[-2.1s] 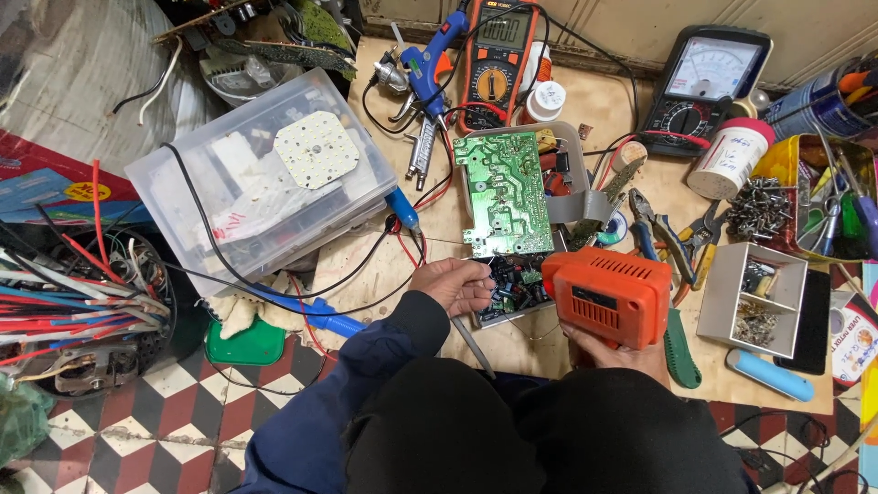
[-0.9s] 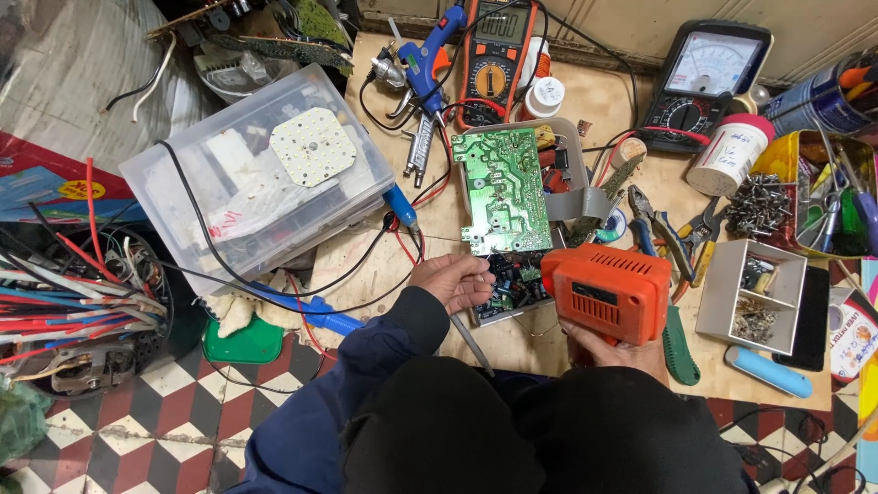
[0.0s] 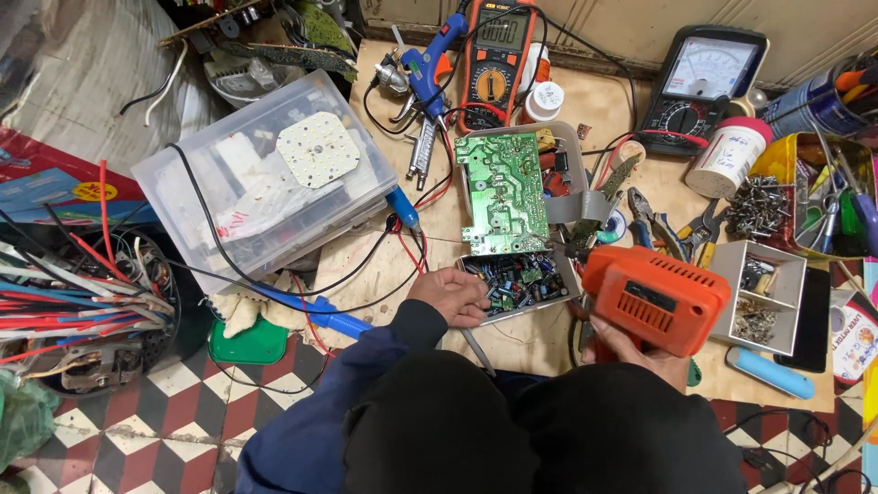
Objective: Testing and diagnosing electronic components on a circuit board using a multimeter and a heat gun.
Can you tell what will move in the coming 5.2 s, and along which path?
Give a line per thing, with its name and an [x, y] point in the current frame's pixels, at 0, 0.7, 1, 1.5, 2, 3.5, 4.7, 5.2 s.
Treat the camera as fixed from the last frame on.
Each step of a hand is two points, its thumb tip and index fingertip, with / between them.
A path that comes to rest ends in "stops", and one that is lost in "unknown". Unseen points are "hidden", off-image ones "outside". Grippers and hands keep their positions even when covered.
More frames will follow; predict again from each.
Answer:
orange soldering gun: [650, 298] [603, 269] [603, 266] [593, 263] [591, 262] [578, 256] [579, 257] [669, 273]
thin piece of solder wire: hidden [470, 240] [484, 235] [486, 235] [485, 235] [477, 238] [474, 236] [453, 236]
left hand: [483, 292]/[477, 288] [457, 252]/[457, 241] [467, 235]/[462, 230] [467, 237]/[469, 232] [467, 236]/[469, 231] [461, 240]/[466, 236] [459, 241]/[465, 235] [454, 265]/[451, 261]
right hand: [589, 329]/[621, 306] [565, 303]/[576, 302] [567, 305]/[582, 289] [559, 301]/[574, 289] [557, 303]/[573, 292] [543, 291]/[556, 309] [544, 293]/[556, 311] [615, 302]/[632, 279]

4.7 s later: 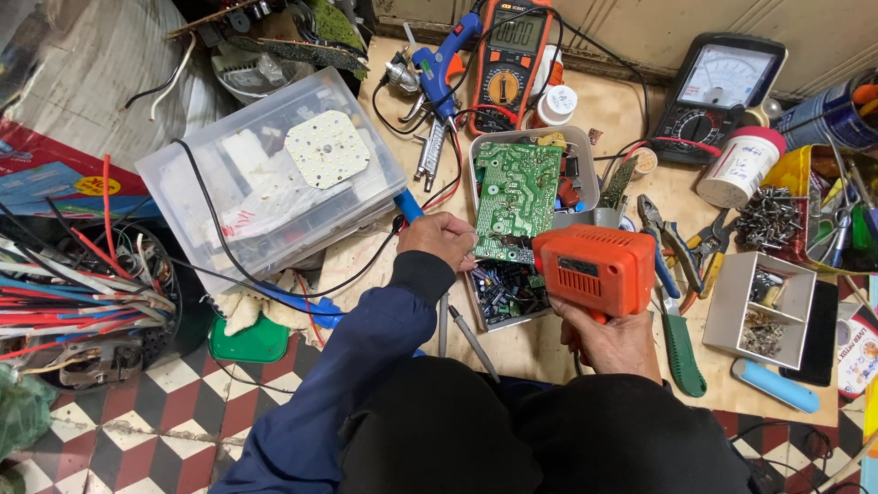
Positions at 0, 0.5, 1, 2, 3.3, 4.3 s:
orange soldering gun: [594, 269] [687, 290] [843, 446] [862, 374] [804, 346] [804, 346]
green and brown circuit board with ribbon cable: [516, 200] [516, 200] [516, 200] [516, 200] [524, 184] [760, 110]
thin piece of solder wire: [483, 239] [461, 238] hidden hidden hidden hidden
left hand: [467, 244]/[474, 237] [462, 268]/[458, 262] [475, 309]/[465, 305] [369, 349]/[361, 344] [572, 243]/[508, 179] [764, 130]/outside
right hand: [554, 301]/[566, 320] [628, 315]/[645, 291] [784, 443]/[750, 442] [813, 357]/[778, 374] [642, 220]/[653, 210] outside

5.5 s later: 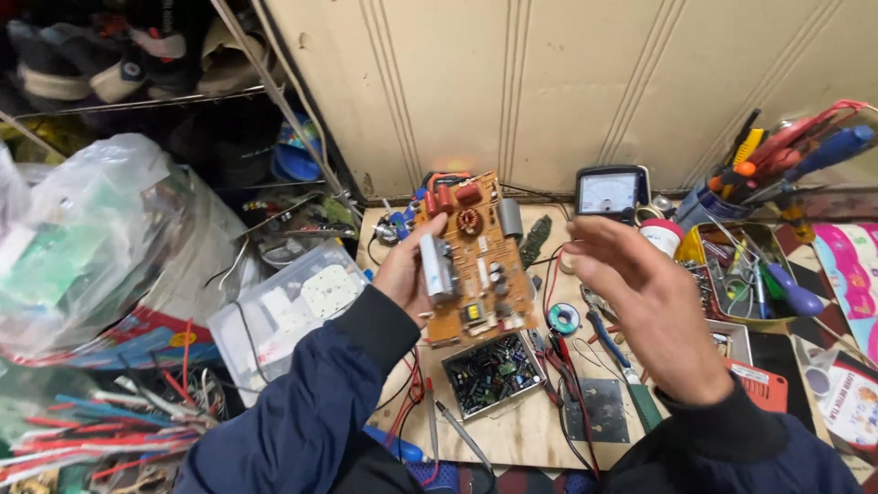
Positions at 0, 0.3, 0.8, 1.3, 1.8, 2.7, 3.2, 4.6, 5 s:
green and brown circuit board with ribbon cable: [473, 258] [448, 268] [440, 320] [440, 341] [472, 340] [487, 328] [484, 333] [487, 333] [493, 332]
left hand: [434, 222]/[441, 235] [419, 215]/[441, 215] [432, 265]/[457, 260] [446, 277]/[466, 291] [419, 266]/[448, 307] [433, 309]/[436, 305] [439, 319]/[436, 315] [469, 352]/[455, 328] [463, 360]/[452, 333]
right hand: [580, 273]/[572, 223] [539, 233]/[503, 222] [505, 255]/[478, 252] [483, 290]/[468, 275] [525, 332]/[517, 310] [540, 320]/[535, 310] [526, 322]/[522, 318] [548, 389]/[555, 379] [563, 373]/[566, 362]

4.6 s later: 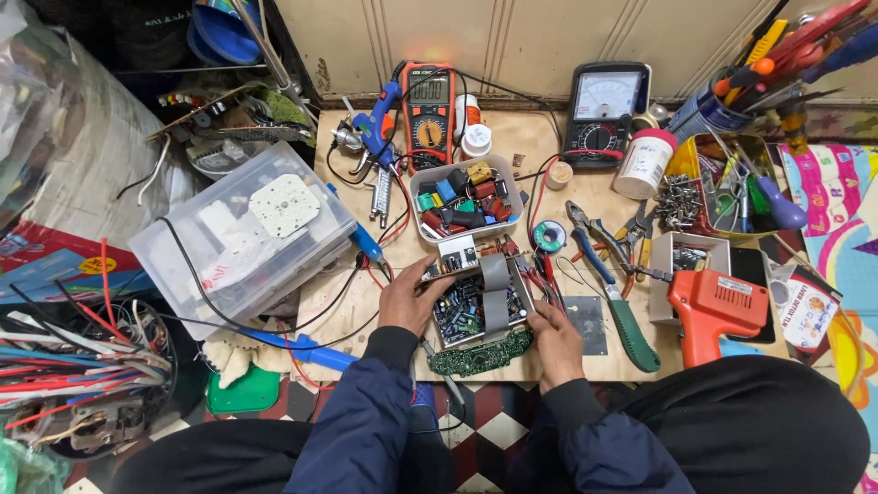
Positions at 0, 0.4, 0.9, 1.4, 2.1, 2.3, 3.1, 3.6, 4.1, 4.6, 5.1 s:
red multimeter probe with lead: hidden hidden hidden hidden hidden hidden [563, 327] [625, 372] [657, 209] [588, 329] [448, 250]
black multimeter probe with lead: hidden hidden hidden hidden hidden hidden [546, 344] [589, 328] [643, 308] [653, 277] [609, 256]
left hand: [452, 281]/[434, 255] [442, 288]/[429, 259] [438, 291]/[427, 265] [428, 300]/[420, 260] [553, 235]/[544, 241] [540, 221]/[534, 219] [604, 397]/[600, 390] [609, 351]/[616, 346] [631, 181]/[632, 165] [586, 353]/[596, 350] [523, 349]/[550, 304]
right hand: [531, 315]/[537, 303] [551, 299]/[553, 288] [752, 245]/[751, 218] [723, 198]/[702, 195] [678, 182]/[679, 156] [706, 192]/[706, 170] [801, 224]/[792, 205] [698, 279]/[687, 272] [651, 289]/[640, 310] [752, 159]/[721, 148] [700, 276]/[670, 288]

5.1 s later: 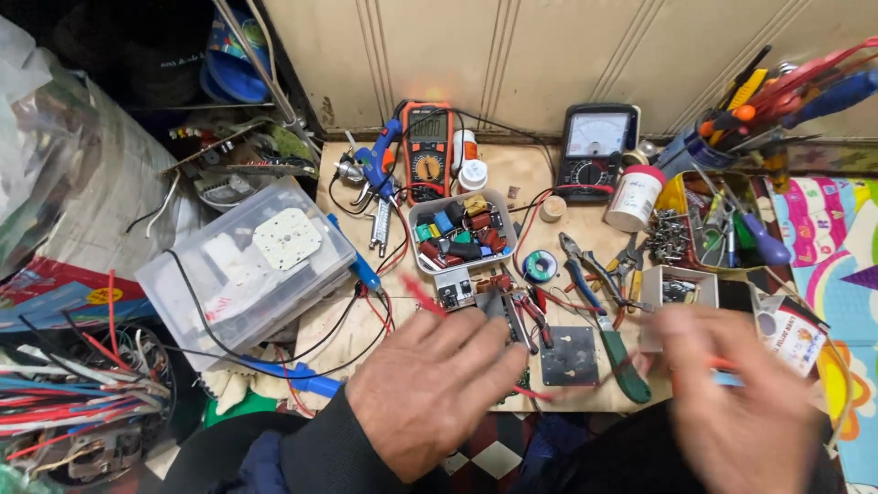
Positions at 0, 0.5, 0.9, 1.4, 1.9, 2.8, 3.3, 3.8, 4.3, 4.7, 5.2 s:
red multimeter probe with lead: [423, 295] [511, 280] [430, 423] [455, 473] [434, 444] [409, 286] [429, 279] [437, 285] stops
black multimeter probe with lead: [588, 288] [550, 268] [447, 336] hidden hidden [522, 263] [508, 275] [508, 273] [500, 275] [493, 271] [489, 272]
left hand: [495, 395]/[521, 351] [493, 390]/[535, 346] [432, 357]/[458, 312] [471, 444]/[467, 370] [434, 388]/[415, 326] [435, 276]/[434, 281] [450, 274]/[449, 280] [455, 282]/[449, 285] [458, 280]/[454, 282] [457, 280]/[453, 286] [458, 279]/[451, 294]
right hand: [667, 320]/[640, 331] [517, 310]/[494, 319] [475, 369]/[477, 411] [457, 447]/[440, 424] [415, 471]/[403, 447] [497, 252]/[495, 243] [503, 246]/[498, 250] [500, 245]/[498, 250] [491, 247]/[489, 252] [474, 248]/[474, 251] [466, 250]/[469, 255]

